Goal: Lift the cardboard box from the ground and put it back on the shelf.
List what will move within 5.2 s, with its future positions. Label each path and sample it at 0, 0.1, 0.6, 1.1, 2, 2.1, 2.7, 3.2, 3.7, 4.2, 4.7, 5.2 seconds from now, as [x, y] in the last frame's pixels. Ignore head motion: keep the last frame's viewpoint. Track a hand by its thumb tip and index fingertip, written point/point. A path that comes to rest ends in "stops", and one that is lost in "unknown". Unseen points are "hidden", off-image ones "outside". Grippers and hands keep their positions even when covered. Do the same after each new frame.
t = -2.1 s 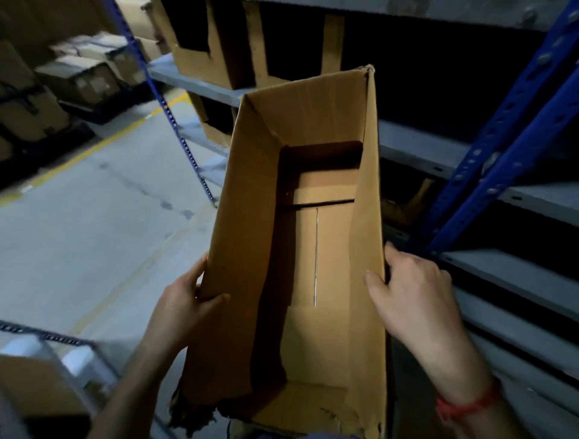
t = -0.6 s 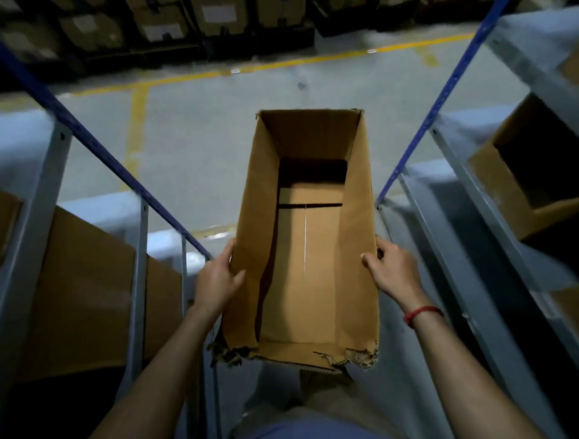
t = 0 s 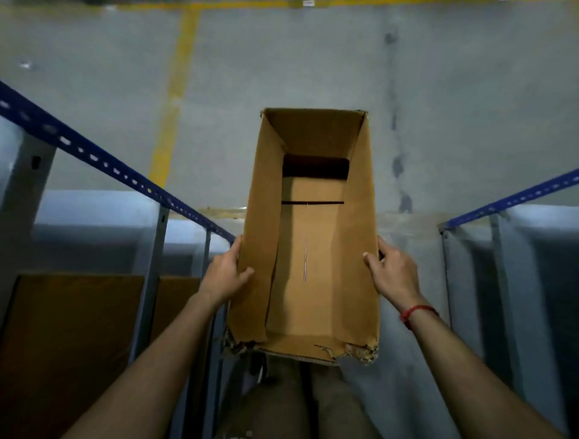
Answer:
narrow cardboard box with torn corners: [308, 235] [302, 225] [276, 208] [268, 203] [276, 205] stops
left hand: [252, 267]/[243, 229] [251, 258]/[243, 223] [240, 240]/[237, 221] [243, 240]/[232, 220] [354, 237]/[349, 201] [382, 246]/[379, 203] outside unknown
right hand: [368, 251]/[367, 239] [358, 241]/[358, 228] [309, 223]/[314, 218] [288, 232]/[294, 217] [376, 241]/[402, 224] [412, 248]/[445, 232] outside unknown

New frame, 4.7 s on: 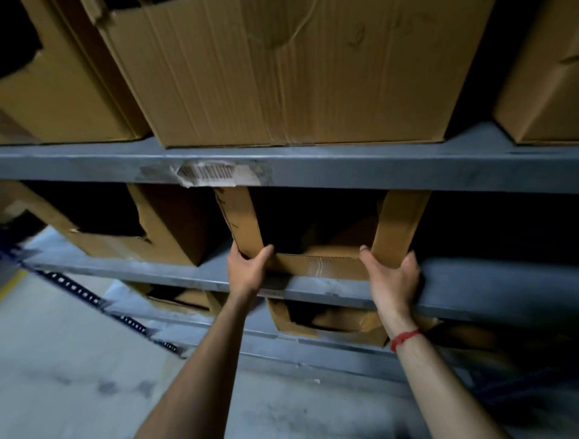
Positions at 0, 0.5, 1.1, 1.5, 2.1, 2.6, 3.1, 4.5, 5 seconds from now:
wide open-front cardboard box: [321, 231] [317, 256] [307, 357] [317, 398] outside outside outside outside outside
left hand: [270, 247]/[253, 235] [268, 291]/[235, 271] outside/[205, 412] outside outside unknown
right hand: [363, 246]/[382, 249] [370, 295]/[388, 291] outside outside outside outside outside outside outside

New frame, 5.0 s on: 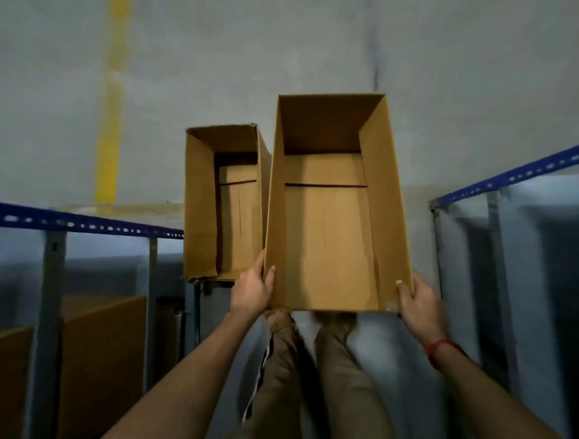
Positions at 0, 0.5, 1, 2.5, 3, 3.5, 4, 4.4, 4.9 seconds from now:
wide open-front cardboard box: [333, 208] [308, 198] [298, 193] [335, 219] stops
left hand: [274, 265]/[269, 255] [271, 251]/[267, 242] [268, 258]/[260, 241] [547, 331]/[533, 230] unknown
right hand: [404, 283]/[400, 278] [357, 251]/[358, 241] [327, 255]/[338, 244] outside unknown

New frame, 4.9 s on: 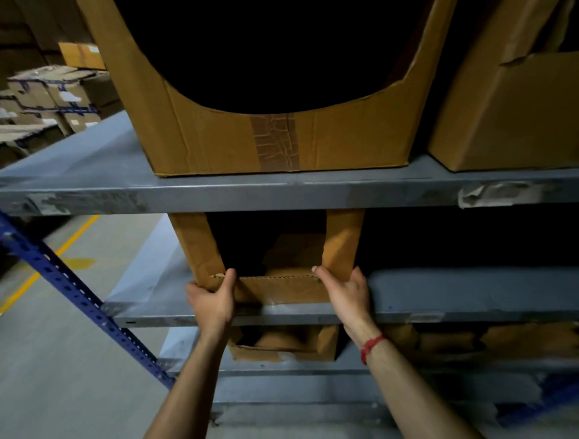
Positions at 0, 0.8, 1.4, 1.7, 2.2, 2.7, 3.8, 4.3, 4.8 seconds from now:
open-front cardboard box with crumpled corner: [270, 256] [295, 279] [318, 333] [341, 386] outside outside outside outside outside
left hand: [229, 269]/[207, 280] [263, 327]/[231, 347] outside outside outside unknown
right hand: [315, 267]/[336, 266] [354, 315]/[369, 301] [408, 394]/[414, 380] outside outside outside outside outside outside/[232, 437]

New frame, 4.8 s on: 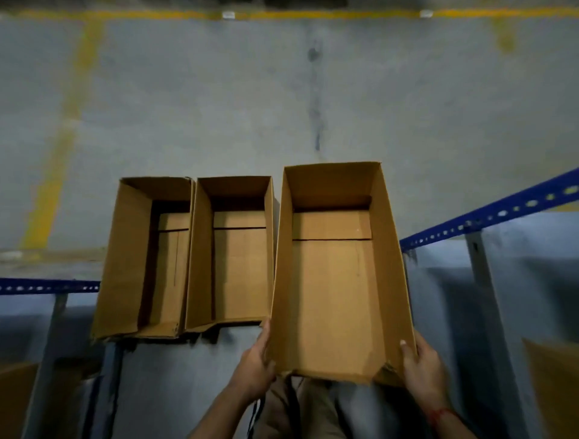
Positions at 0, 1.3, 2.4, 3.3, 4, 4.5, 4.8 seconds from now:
open-front cardboard box with crumpled corner: [339, 276] [312, 241] [327, 241] stops
left hand: [281, 358]/[269, 312] [296, 301]/[278, 275] outside/[486, 375] unknown
right hand: [405, 343]/[404, 330] [330, 299]/[347, 278] outside unknown

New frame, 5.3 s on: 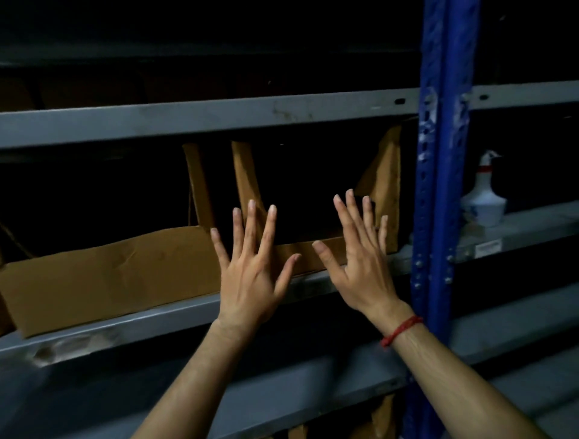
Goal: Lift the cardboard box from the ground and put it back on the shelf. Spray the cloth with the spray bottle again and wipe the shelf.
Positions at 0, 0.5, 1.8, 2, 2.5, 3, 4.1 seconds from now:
white spray bottle with red nozzle: [484, 195] [484, 195] [482, 194] [484, 205] [421, 271] [405, 342] [454, 341]
crumpled gray cloth: hidden hidden [495, 230] [484, 240] [367, 282] [293, 327] [332, 310]
left hand: [295, 256]/[269, 210] [424, 250]/[419, 211] [504, 239]/[501, 221] [501, 249]/[484, 220] [374, 278]/[353, 259] [309, 328]/[298, 307] [307, 287]/[324, 289]
right hand: [320, 241]/[340, 197] [439, 228]/[460, 193] [475, 175]/[473, 171] [475, 173]/[471, 168] [390, 234]/[377, 236] [350, 319]/[330, 318] [391, 306]/[368, 300]

